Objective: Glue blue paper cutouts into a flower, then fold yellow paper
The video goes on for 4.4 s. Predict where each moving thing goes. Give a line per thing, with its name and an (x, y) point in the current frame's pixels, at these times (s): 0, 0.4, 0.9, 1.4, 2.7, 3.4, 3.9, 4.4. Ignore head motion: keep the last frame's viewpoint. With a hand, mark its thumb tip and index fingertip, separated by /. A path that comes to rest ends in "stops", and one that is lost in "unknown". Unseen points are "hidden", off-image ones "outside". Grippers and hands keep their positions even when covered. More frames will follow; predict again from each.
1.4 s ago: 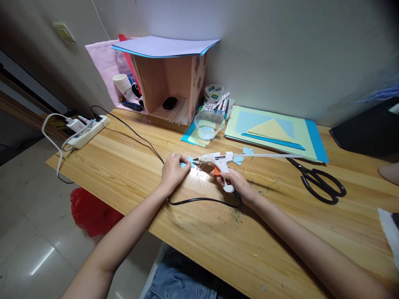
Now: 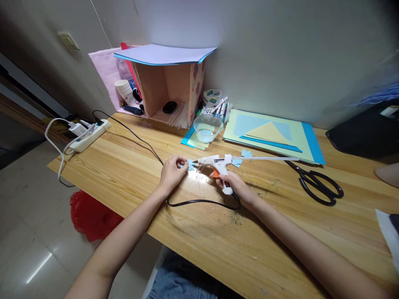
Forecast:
white hot glue gun: (219, 165) (220, 165) (198, 157) (152, 139) (154, 135) stops
light blue paper flower: (189, 165) (188, 166) (183, 168) (183, 168) (190, 164) (234, 167) (230, 168) (226, 169)
left hand: (187, 163)/(186, 163) (184, 157)/(186, 164) (141, 156)/(153, 164) (144, 176)/(147, 173) (191, 169)/(187, 164) (226, 172)/(227, 173) (223, 167)/(227, 165) (225, 167)/(220, 167)
right hand: (218, 174)/(211, 177) (219, 174)/(212, 178) (191, 174)/(190, 175) (146, 149)/(152, 144) (227, 175)/(221, 174) (235, 165)/(233, 170) (236, 167)/(235, 171) (238, 165)/(237, 157)

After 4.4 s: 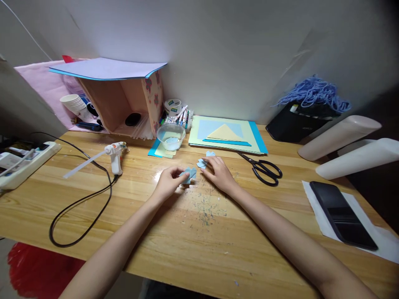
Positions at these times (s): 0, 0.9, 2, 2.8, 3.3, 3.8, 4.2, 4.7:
light blue paper petal cutout: (201, 164) (203, 173) (201, 173) (198, 175) stops
right hand: (203, 168)/(201, 161) (200, 179)/(200, 171) (201, 170)/(207, 175) (200, 170)/(203, 174) (199, 170)/(203, 176) stops

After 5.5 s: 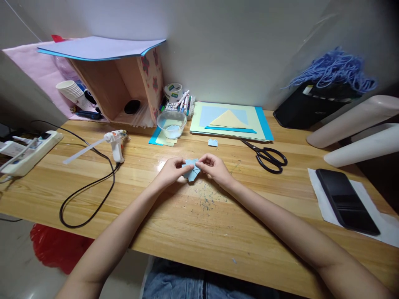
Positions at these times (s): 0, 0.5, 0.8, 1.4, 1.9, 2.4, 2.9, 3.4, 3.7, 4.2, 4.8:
white hot glue gun: (116, 140) (116, 140) (116, 140) (116, 140) (113, 144) (181, 152) (187, 157) (184, 163) (182, 167) (175, 165) (171, 165)
light blue paper flower: (191, 170) (171, 158) (147, 165) (135, 173) (138, 169) (139, 171) (143, 172) stops
left hand: (194, 165)/(191, 169) (173, 156)/(173, 158) (146, 170)/(146, 171) (126, 180)/(130, 170) (89, 188)/(100, 185) (148, 175)/(139, 167) (149, 177)/(147, 164) (149, 173)/(147, 173) (147, 174)/(148, 175) stops
right hand: (196, 164)/(200, 164) (201, 158)/(199, 162) (201, 159)/(199, 164) (144, 156)/(145, 155) (107, 154)/(113, 156) (178, 162)/(175, 163) (185, 168)/(181, 168) (182, 174)/(180, 176) (180, 180)/(176, 177) (173, 174)/(172, 178) (170, 173)/(171, 181)

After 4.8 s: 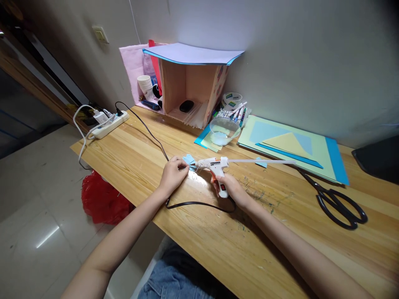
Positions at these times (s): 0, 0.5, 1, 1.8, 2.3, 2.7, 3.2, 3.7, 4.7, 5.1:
white hot glue gun: (216, 168) (216, 168) (216, 167) (214, 166) (215, 165) (218, 165) (220, 166) (225, 167) stops
right hand: (215, 175)/(212, 183) (215, 175)/(215, 185) (214, 175)/(211, 182) (212, 174)/(207, 180) (214, 173)/(210, 181) (216, 171)/(211, 180) (220, 172)/(216, 180) (225, 173)/(223, 185) (225, 173)/(217, 179) (226, 173)/(216, 176)

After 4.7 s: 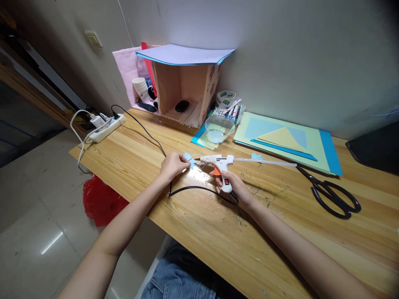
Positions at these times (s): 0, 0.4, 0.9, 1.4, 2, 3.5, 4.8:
white hot glue gun: (221, 164) (221, 165) (222, 164) (223, 163) (230, 161) (234, 157) (229, 158)
light blue paper flower: (189, 160) (189, 162) (189, 162) (192, 166) (191, 155) (197, 150) (197, 147)
left hand: (189, 164)/(187, 166) (187, 161)/(187, 165) (187, 157)/(185, 153) (191, 165)/(185, 160) (191, 153)/(186, 149) (200, 149)/(199, 149) (200, 147)/(198, 147)
right hand: (220, 171)/(213, 176) (221, 170)/(212, 174) (222, 170)/(212, 174) (223, 170)/(213, 174) (230, 167)/(220, 169) (234, 164)/(227, 168) (229, 165)/(218, 167)

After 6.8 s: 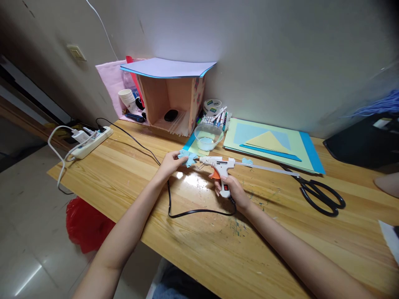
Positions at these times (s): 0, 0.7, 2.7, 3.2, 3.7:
white hot glue gun: (221, 167) (220, 168) hidden (151, 141) (151, 141)
light blue paper flower: (188, 158) (188, 158) (152, 170) (217, 164) (231, 176)
left hand: (189, 157)/(190, 157) (189, 157)/(190, 156) (153, 170)/(157, 166) (220, 164)/(215, 167) (236, 177)/(231, 177)

